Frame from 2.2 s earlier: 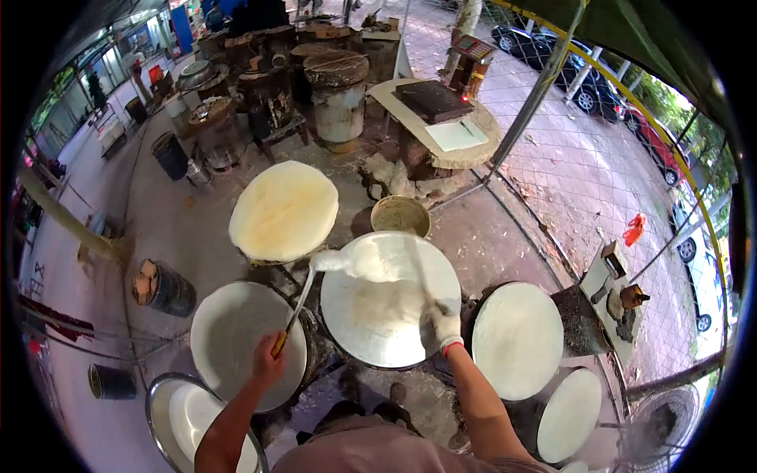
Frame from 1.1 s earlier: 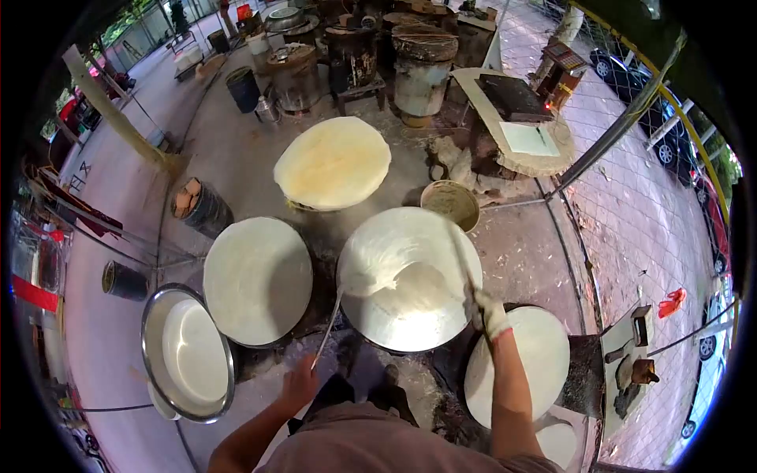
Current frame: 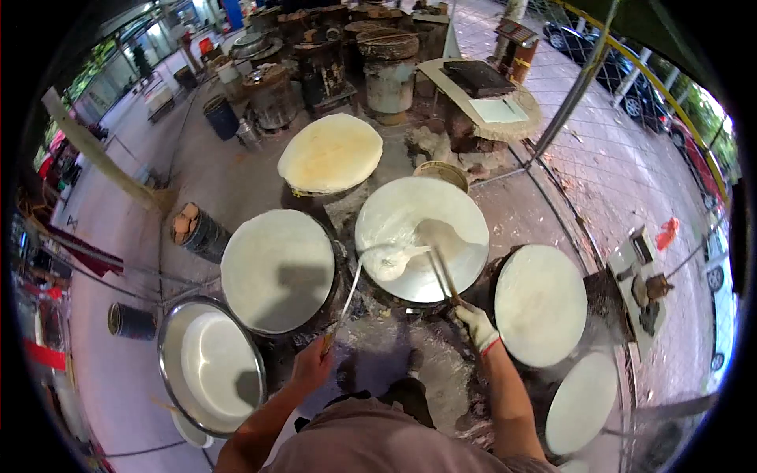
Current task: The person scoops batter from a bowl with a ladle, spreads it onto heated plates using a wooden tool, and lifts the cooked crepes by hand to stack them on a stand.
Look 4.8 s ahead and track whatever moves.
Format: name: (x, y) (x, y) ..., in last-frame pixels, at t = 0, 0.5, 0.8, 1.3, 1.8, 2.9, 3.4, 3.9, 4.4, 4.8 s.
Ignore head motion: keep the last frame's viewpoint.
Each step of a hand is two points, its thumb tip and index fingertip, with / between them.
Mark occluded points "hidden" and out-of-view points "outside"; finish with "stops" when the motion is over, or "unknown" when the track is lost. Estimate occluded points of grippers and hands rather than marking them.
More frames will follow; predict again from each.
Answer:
long-handled metal ladle: (352, 290) (217, 294) (203, 316) (235, 332) (340, 348) (342, 328) (380, 336) (389, 319) (408, 289) (400, 321)
flat wooden spreader stick: (448, 287) (366, 308) (385, 311) (383, 321) (462, 308) (475, 293) (452, 265) (459, 260) (441, 303) (435, 311)
left hand: (329, 352)/(326, 339) (225, 356)/(229, 350) (213, 370)/(215, 361) (240, 383)/(243, 374) (336, 398)/(345, 391) (330, 375)/(334, 368) (371, 378)/(375, 373) (391, 355)/(388, 364) (415, 306)/(415, 311) (405, 346)/(399, 356)
right hand: (459, 308)/(452, 305) (353, 319)/(360, 318) (368, 317)/(374, 317) (382, 346)/(386, 342) (463, 330)/(465, 329) (471, 305)/(475, 297) (459, 282)/(460, 276) (467, 272)/(464, 267) (449, 322)/(444, 320) (442, 325)/(440, 315)

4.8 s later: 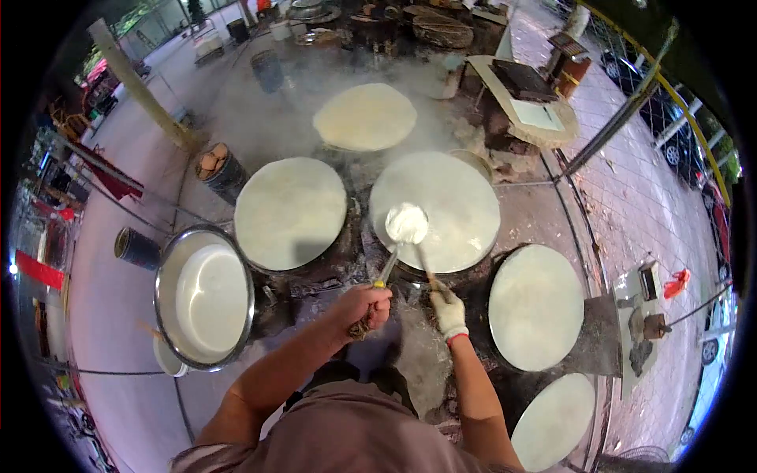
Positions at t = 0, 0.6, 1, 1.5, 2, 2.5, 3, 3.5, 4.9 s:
long-handled metal ladle: (390, 263) (337, 357) (377, 461) outside outside outside outside outside outside
flat wooden spreader stick: (431, 279) (320, 361) (337, 462) outside outside outside outside outside outside
left hand: (389, 289)/(381, 297) (314, 375)/(304, 379) (352, 459)/(344, 460) outside outside outside outside outside outside
right hand: (434, 294)/(434, 284) (330, 389)/(342, 373) outside/(353, 466) outside outside outside outside outside unknown

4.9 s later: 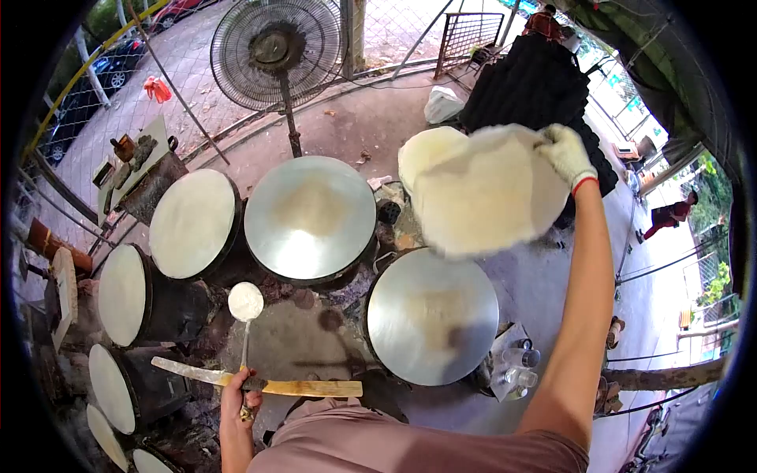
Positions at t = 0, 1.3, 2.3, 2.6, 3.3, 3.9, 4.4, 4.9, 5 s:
long-handled metal ladle: (246, 341) (200, 416) outside outside outside outside hidden outside outside
flat wooden spreader stick: (258, 384) (217, 446) outside outside outside outside outside outside outside
large round crepe with browned centre: (487, 192) (452, 172) stops
left hand: (241, 367)/(252, 374) (223, 430)/(229, 429) outside outside outside outside unknown
right hand: (540, 147)/(539, 137) (243, 449)/(215, 429) outside outside outside outside outside outside outside

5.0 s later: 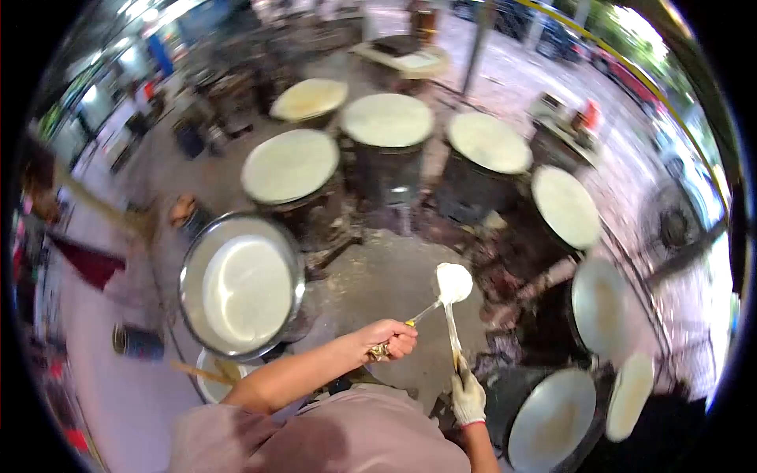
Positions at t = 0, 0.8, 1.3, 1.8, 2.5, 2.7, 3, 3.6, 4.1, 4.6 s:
long-handled metal ladle: (423, 313) (570, 453) (579, 431) (596, 410) (600, 381) (598, 381) (596, 369) (599, 361) (573, 365) (535, 398)
flat wooden spreader stick: (457, 352) outside (537, 456) (548, 458) (547, 454) (571, 431) (572, 426) (563, 447) (562, 430) (559, 441)
left hand: (413, 333)/(401, 334) (546, 455)/(549, 448) (566, 415)/(570, 414) (584, 393)/(590, 393) (590, 351)/(600, 362) (589, 353)/(598, 364) (578, 349)/(589, 352) (578, 372)/(576, 370) (547, 382)/(547, 378) (505, 399)/(511, 394)
right hand: (456, 379)/(463, 363) outside (532, 452)/(532, 454) (546, 452)/(547, 452) (547, 447)/(547, 446) (563, 436)/(560, 434) (563, 435)/(563, 433) (560, 447)/(557, 445) (555, 446)/(549, 442) (555, 452)/(548, 454)

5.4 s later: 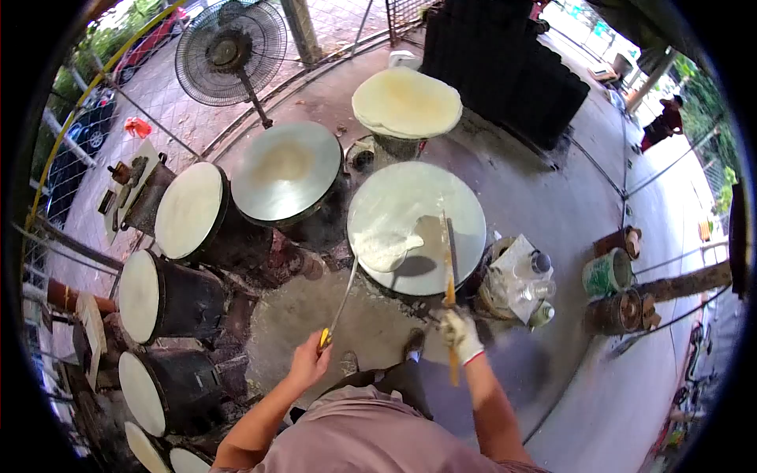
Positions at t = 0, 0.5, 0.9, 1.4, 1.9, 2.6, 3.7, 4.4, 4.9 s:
long-handled metal ladle: (345, 293) (230, 297) (226, 320) (295, 338) (385, 346) (370, 327) (390, 330) (410, 291) (418, 294)
flat wooden spreader stick: (451, 293) (351, 303) (368, 307) (434, 313) (450, 306) (479, 283) (464, 258) (428, 303) (443, 300)
left hand: (330, 348)/(325, 338) (241, 352)/(242, 346) (236, 367)/(239, 361) (304, 390)/(304, 378) (388, 398)/(389, 384) (366, 380)/(369, 369) (392, 359)/(388, 370) (423, 322)/(416, 323) (420, 324)/(422, 329)
right hand: (442, 313)/(438, 314) (340, 310)/(344, 315) (368, 314)/(362, 318) (432, 330)/(433, 328) (458, 324)/(459, 319) (469, 299)/(471, 290) (466, 266)/(462, 258) (434, 317)/(429, 313) (454, 317)/(450, 309)

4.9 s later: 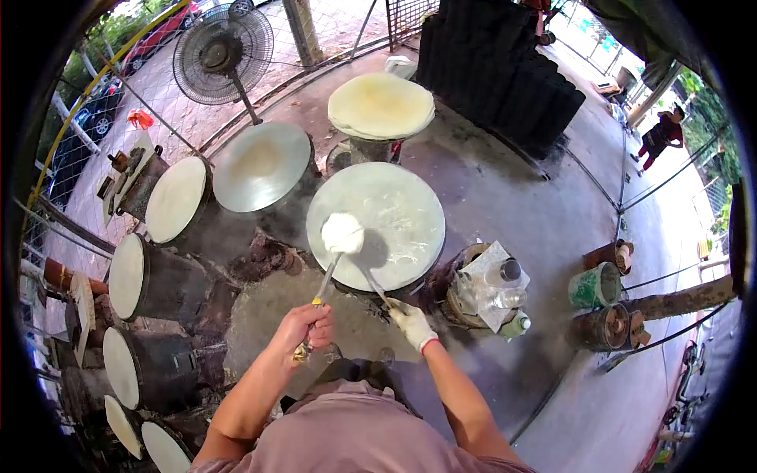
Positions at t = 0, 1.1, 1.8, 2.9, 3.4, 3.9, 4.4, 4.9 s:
long-handled metal ladle: (326, 279) (259, 146) (236, 132) (194, 154) (170, 148) (148, 186) (147, 195) (149, 208)
flat wooden spreader stick: (383, 296) (278, 183) (261, 153) (266, 149) (244, 156) (269, 147) (254, 133) (262, 146)
left hand: (325, 308)/(328, 313) (249, 168)/(248, 165) (217, 160)/(220, 147) (173, 180)/(180, 167) (172, 171)/(174, 168) (156, 201)/(157, 200) (155, 208)/(156, 207) (157, 223)/(159, 221)
right hand: (392, 313)/(391, 306) (274, 190)/(283, 184) (256, 161)/(256, 162) (259, 158)/(262, 159) (250, 158)/(250, 160) (265, 146)/(266, 150) (258, 131)/(260, 137) (261, 144)/(264, 150)

